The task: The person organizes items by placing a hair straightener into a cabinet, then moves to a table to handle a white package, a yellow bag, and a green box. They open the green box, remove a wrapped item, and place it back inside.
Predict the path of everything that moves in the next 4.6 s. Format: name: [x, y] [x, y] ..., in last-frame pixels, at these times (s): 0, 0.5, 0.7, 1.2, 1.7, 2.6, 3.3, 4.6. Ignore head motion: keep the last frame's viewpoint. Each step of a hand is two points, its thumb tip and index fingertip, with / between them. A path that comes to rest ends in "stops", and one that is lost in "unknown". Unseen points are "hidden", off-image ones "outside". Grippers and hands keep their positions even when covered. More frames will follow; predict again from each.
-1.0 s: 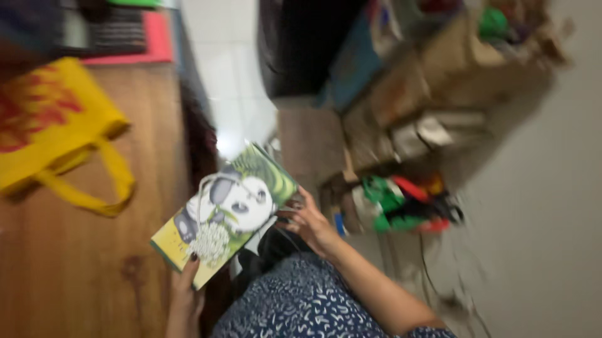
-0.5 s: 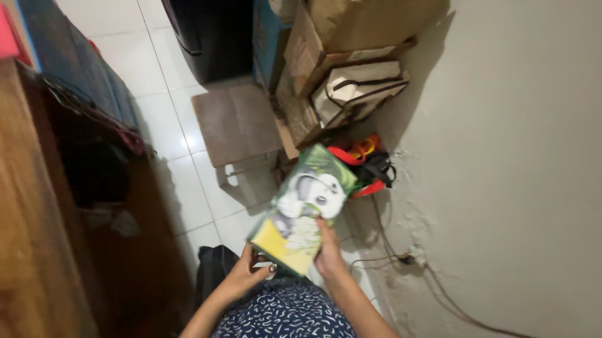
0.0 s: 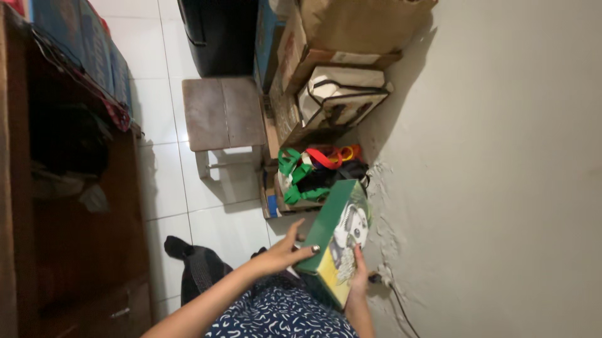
green and yellow panda box: [337, 242] [326, 237] [328, 236] [326, 240] [323, 240] [263, 246] [141, 311] outside
left hand: [311, 252]/[301, 221] [311, 237]/[302, 216] [311, 244]/[306, 217] [311, 248]/[299, 219] [306, 250]/[292, 218] [248, 306]/[220, 264] outside/[108, 334] outside
right hand: [357, 245]/[343, 237] [346, 239]/[333, 229] [346, 239]/[332, 231] [344, 242]/[327, 236] [340, 241]/[324, 235] [289, 236]/[275, 231] [168, 304]/[162, 280] outside

